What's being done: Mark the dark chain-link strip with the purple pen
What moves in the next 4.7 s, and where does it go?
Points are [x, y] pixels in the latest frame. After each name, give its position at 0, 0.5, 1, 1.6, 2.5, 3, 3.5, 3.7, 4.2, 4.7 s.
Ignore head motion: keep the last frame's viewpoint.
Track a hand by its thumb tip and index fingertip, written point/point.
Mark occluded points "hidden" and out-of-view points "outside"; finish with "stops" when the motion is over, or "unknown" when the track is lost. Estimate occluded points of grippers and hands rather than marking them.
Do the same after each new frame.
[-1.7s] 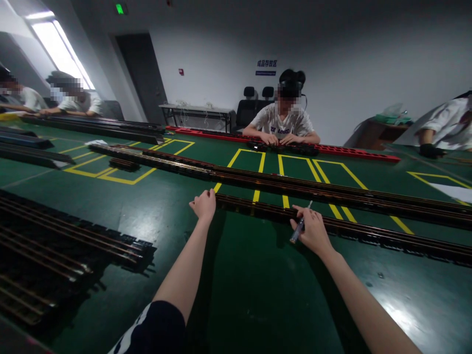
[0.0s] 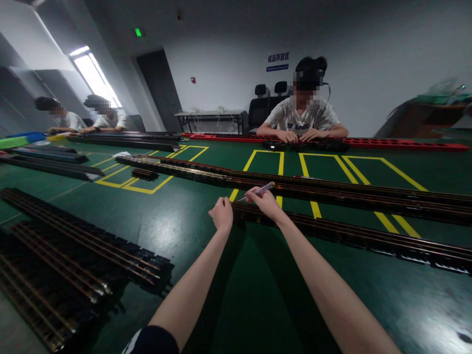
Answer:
purple pen: [260, 191] [259, 191] [259, 193] [260, 193] [261, 191] [262, 191] [269, 192] [273, 193] [275, 193] [279, 193]
right hand: [245, 192]/[246, 196] [246, 189]/[245, 198] [245, 193]/[246, 197] [247, 192]/[247, 197] [249, 190]/[249, 196] [249, 190]/[249, 196] [255, 190]/[256, 197] [258, 192]/[260, 198] [261, 192]/[263, 199] [266, 193]/[267, 199]

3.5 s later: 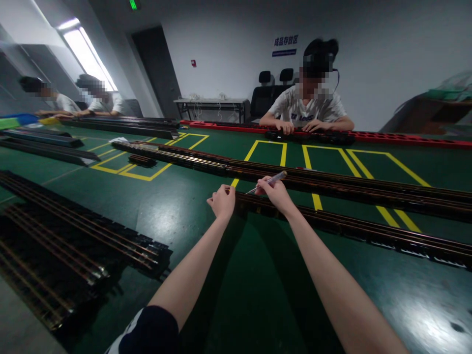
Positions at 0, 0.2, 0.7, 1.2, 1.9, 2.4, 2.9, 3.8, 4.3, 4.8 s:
purple pen: [271, 182] [275, 183] [277, 184] [281, 183] [281, 184] [286, 185] [294, 185] [296, 185] [300, 185] [301, 185]
left hand: [230, 188]/[233, 190] [231, 188]/[233, 191] [230, 188]/[233, 191] [230, 189]/[234, 191] [236, 189]/[240, 188] [250, 196]/[255, 194] [256, 203]/[258, 197] stops
right hand: [257, 180]/[257, 187] [260, 181]/[261, 188] [263, 182]/[264, 189] [268, 183]/[268, 189] [268, 183]/[268, 190] [273, 183]/[272, 190] [279, 185]/[280, 191] [282, 184]/[283, 191] [287, 185]/[286, 192] [287, 185]/[288, 192]

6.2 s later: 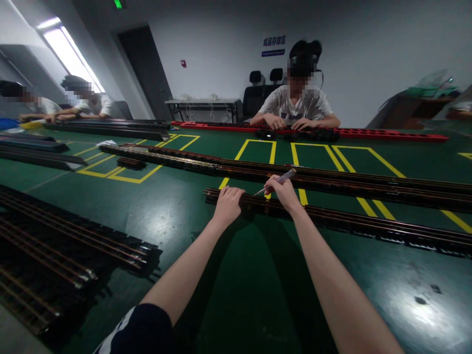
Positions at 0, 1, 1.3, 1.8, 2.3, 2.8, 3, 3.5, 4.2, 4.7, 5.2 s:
purple pen: [279, 181] [286, 182] [287, 181] [288, 182] [282, 183] [284, 182] [285, 181] [289, 181] [289, 181] [290, 183] [299, 187]
long dark chain-link strip: [352, 223] [350, 223] [350, 223] [348, 222] [343, 220] [339, 220] [337, 219] [336, 219] [337, 220] [339, 219] [344, 220]
left hand: [235, 200]/[247, 194] [250, 204]/[251, 194] [249, 203]/[251, 194] [248, 201]/[250, 194] [242, 199]/[248, 193] [238, 198]/[246, 193] [237, 199]/[248, 194] [247, 204]/[252, 194] [252, 204]/[251, 195] [252, 204]/[251, 196] [262, 209]/[261, 196]
right hand: [266, 182]/[267, 188] [274, 182]/[273, 189] [276, 182]/[275, 189] [274, 182]/[274, 190] [270, 182]/[269, 190] [272, 182]/[272, 189] [273, 182]/[273, 190] [276, 183]/[277, 190] [277, 181]/[277, 190] [273, 180]/[276, 191] [279, 184]/[281, 193]

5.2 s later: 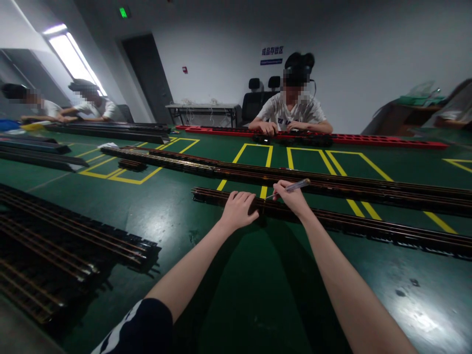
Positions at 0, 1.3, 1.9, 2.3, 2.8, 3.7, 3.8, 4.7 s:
purple pen: [291, 188] [302, 192] [305, 190] [305, 189] [299, 191] [300, 190] stops
right hand: [273, 185]/[275, 194] [279, 187]/[286, 197] [285, 185]/[289, 196] [285, 185]/[288, 196] [278, 185]/[284, 196] [278, 185]/[285, 196] [280, 185]/[285, 196] [283, 185]/[288, 196]

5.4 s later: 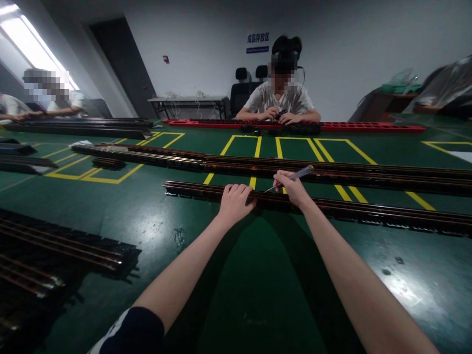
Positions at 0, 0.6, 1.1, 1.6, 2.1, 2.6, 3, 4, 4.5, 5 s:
left hand: [254, 199]/[253, 191] [255, 198]/[253, 191] [254, 198]/[253, 191] [254, 198]/[253, 192] [254, 198]/[253, 191] [254, 197]/[253, 191] [254, 197]/[253, 191] [242, 196]/[252, 189] [241, 195]/[252, 188] [247, 197]/[252, 189]

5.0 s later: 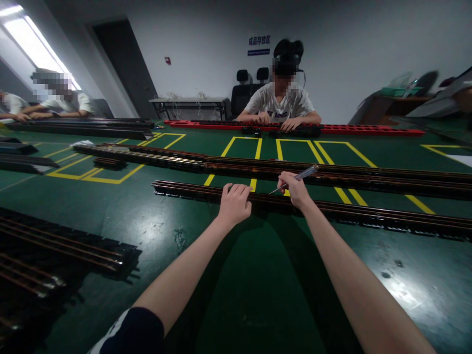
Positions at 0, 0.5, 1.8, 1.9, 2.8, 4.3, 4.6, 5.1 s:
long dark chain-link strip: [303, 207] [303, 207] [297, 206] [296, 206] [291, 205] [289, 205] [288, 204] [284, 204]
left hand: [248, 199]/[252, 190] [257, 203]/[255, 191] [250, 198]/[253, 191] [249, 197]/[253, 191] [242, 196]/[254, 192] [253, 200]/[253, 193] [252, 199]/[254, 193] [246, 197]/[253, 192]

